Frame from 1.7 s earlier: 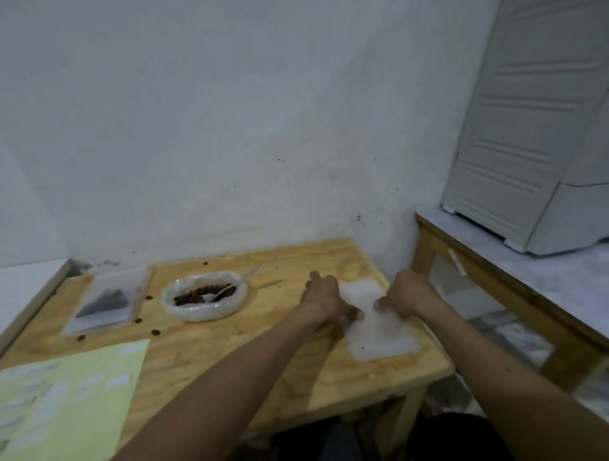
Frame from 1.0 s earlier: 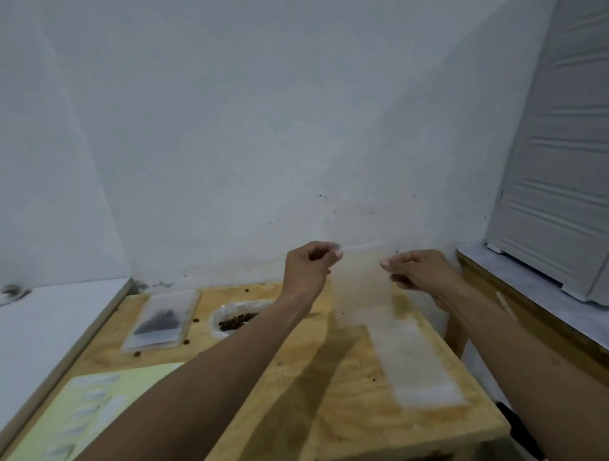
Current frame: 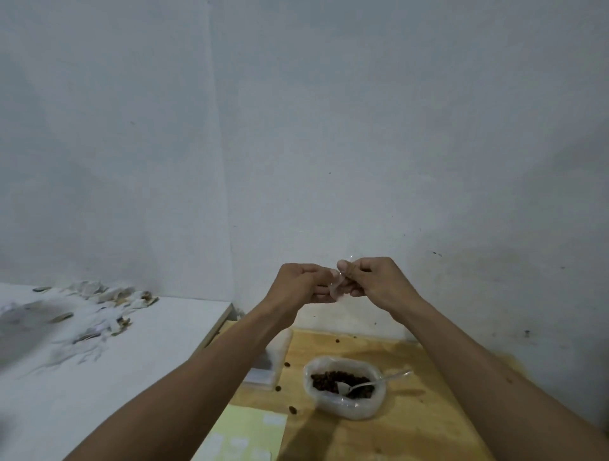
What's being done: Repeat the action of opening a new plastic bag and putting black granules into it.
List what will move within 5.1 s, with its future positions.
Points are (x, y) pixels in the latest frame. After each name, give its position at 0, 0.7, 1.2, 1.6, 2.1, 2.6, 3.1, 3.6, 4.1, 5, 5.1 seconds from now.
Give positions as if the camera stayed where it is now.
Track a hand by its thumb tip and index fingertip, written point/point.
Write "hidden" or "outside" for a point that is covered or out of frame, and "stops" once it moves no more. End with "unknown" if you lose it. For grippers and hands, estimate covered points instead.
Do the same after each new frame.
clear plastic zip bag: (341, 287) (341, 286) (328, 300) (331, 319) (303, 349) (278, 359) (287, 356) (285, 379) (287, 384) (289, 370) (287, 373)
metal spoon: (371, 382) (371, 382) (371, 382) (371, 382) (366, 382) (364, 372) (360, 320) (389, 362) (377, 375) (357, 303) (373, 305)
left hand: (335, 275)/(337, 284) (355, 319)/(329, 253) (334, 324)/(317, 273) (348, 339)/(327, 300) (334, 354)/(310, 315) (321, 345)/(298, 310) (328, 352)/(307, 314) (334, 358)/(301, 353) (336, 357)/(304, 354) (337, 342)/(315, 330) (335, 343)/(310, 334)
right hand: (338, 261)/(340, 281) (353, 292)/(338, 283) (344, 290)/(349, 283) (331, 318)/(356, 324) (383, 376)/(404, 390) (387, 368)/(387, 382) (387, 306)/(388, 322) (402, 327)/(417, 348) (399, 370)/(399, 384) (380, 281)/(380, 304) (396, 285)/(403, 310)

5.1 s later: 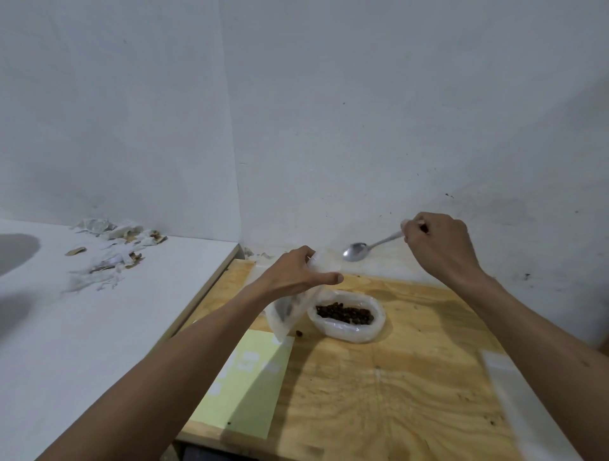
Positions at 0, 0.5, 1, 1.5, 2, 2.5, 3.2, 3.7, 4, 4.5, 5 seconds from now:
clear plastic zip bag: (295, 300) (296, 313) (291, 300) (296, 297) (292, 282) (310, 278) (289, 278) (270, 266) (272, 275) (261, 285) (262, 281)
metal spoon: (381, 241) (371, 307) (376, 280) (361, 242) (370, 308) (376, 312) stops
left hand: (342, 274)/(317, 268) (345, 290)/(317, 285) (331, 269)/(301, 268) (341, 270)/(314, 268) (324, 238)/(295, 234) (305, 231)/(313, 241) (288, 233)/(293, 238) (261, 223)/(261, 226) (259, 270)/(253, 267) (253, 284)/(240, 286) (251, 276)/(241, 280)
right hand: (407, 220)/(412, 244) (395, 298)/(393, 313) (407, 272)/(409, 285) (388, 220)/(389, 242) (400, 295)/(401, 313) (351, 243)/(351, 246) (300, 243)/(304, 251) (283, 258)/(288, 271) (287, 271)/(291, 278) (277, 282)/(282, 285) (279, 270)/(292, 276)

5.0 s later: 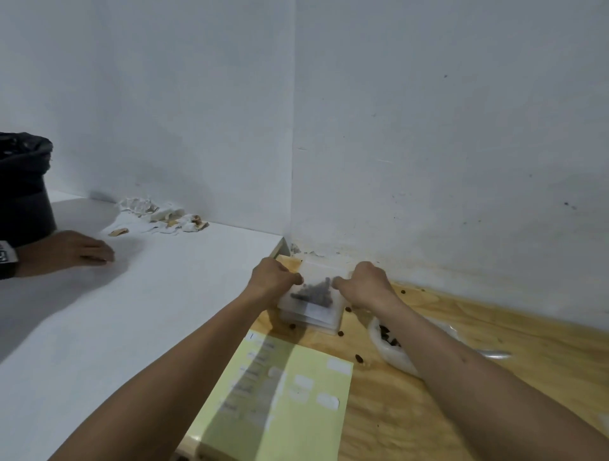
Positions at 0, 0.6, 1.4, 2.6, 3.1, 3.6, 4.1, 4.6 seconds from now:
clear plastic zip bag: (315, 290) (328, 297) stops
clear plastic zip bag: outside outside outside outside (502, 265) (471, 246) (458, 246) (454, 274)
left hand: (302, 282)/(291, 286) (501, 291)/(484, 282) outside (516, 249)/(490, 248) (406, 226)/(415, 233) (430, 292)/(424, 199) (426, 276)/(412, 213) (425, 289)/(408, 234)
right hand: (335, 278)/(352, 288) (540, 298)/(554, 315) outside (510, 220)/(502, 247) (450, 235)/(465, 241) (437, 239)/(418, 231) (433, 235)/(438, 221) (426, 259)/(433, 267)

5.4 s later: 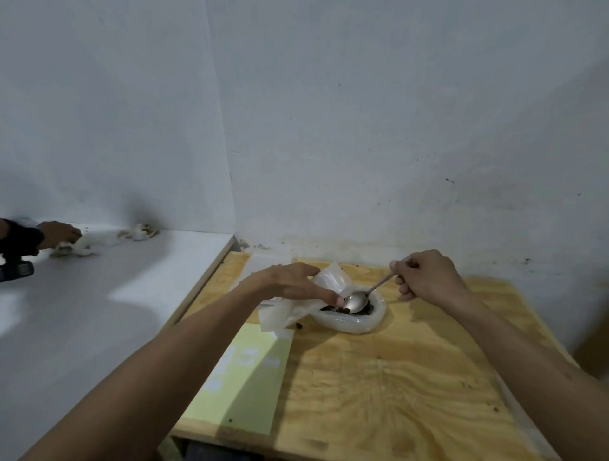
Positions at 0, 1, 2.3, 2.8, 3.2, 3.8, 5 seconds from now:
metal spoon: (379, 284) (400, 297) (373, 224) (393, 292) (397, 300) (393, 291) (383, 294)
rolled-down plastic bag of black granules: (350, 312) (357, 301) stops
left hand: (343, 300)/(324, 281) (348, 287)/(324, 279) (342, 277)/(322, 262) (350, 292)/(329, 289) (351, 288)/(330, 286) (341, 286)/(322, 281) (341, 285)/(324, 288)
right hand: (393, 264)/(394, 278) (424, 293)/(417, 304) (398, 197)/(396, 222) (417, 271)/(418, 296) (422, 298)/(414, 307) (423, 289)/(416, 296) (409, 265)/(412, 286)

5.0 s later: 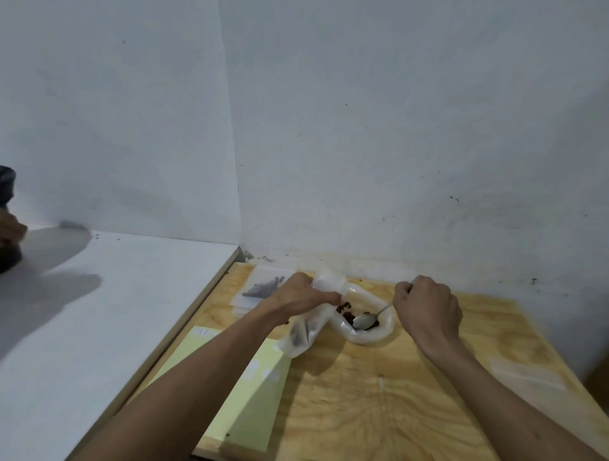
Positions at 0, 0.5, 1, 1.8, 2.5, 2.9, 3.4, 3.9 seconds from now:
clear plastic zip bag: (309, 318) (309, 316) (298, 312) (271, 309) (291, 286) (312, 278) (308, 287) (280, 284)
metal spoon: (383, 311) (394, 314) (390, 274) (349, 251) (382, 317) stops
rolled-down plastic bag of black granules: (362, 316) (359, 314) (348, 308) stops
left hand: (343, 300)/(327, 302) (349, 294)/(322, 301) (332, 288)/(311, 279) (308, 289)/(287, 284) (318, 252)/(291, 245) (303, 224)/(301, 234) (309, 231)/(309, 243) (278, 231)/(280, 239)
right hand: (412, 282)/(415, 303) (418, 308)/(412, 325) (426, 269)/(416, 278) (375, 235)/(368, 255) (378, 288)/(400, 271) (322, 284)/(326, 292) (319, 240)/(320, 240) (301, 246)/(307, 257)

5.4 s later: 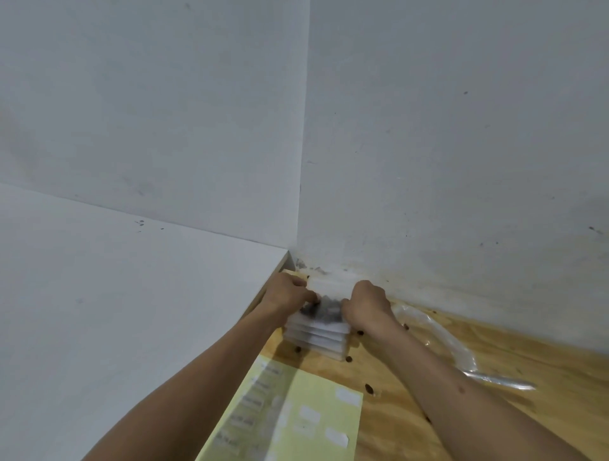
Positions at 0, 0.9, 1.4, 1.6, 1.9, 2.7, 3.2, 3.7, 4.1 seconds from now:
clear plastic zip bag: (324, 304) (336, 315) stops
left hand: (315, 298)/(312, 295) (544, 344)/(534, 331) outside outside outside (480, 251)/(450, 245) (430, 259)/(433, 268) (436, 267)/(436, 268) (409, 267)/(417, 274)
right hand: (348, 300)/(353, 307) (603, 352)/(606, 366) outside outside outside (460, 230)/(456, 255) (454, 248)/(453, 269) (453, 251)/(450, 271) (451, 263)/(444, 271)

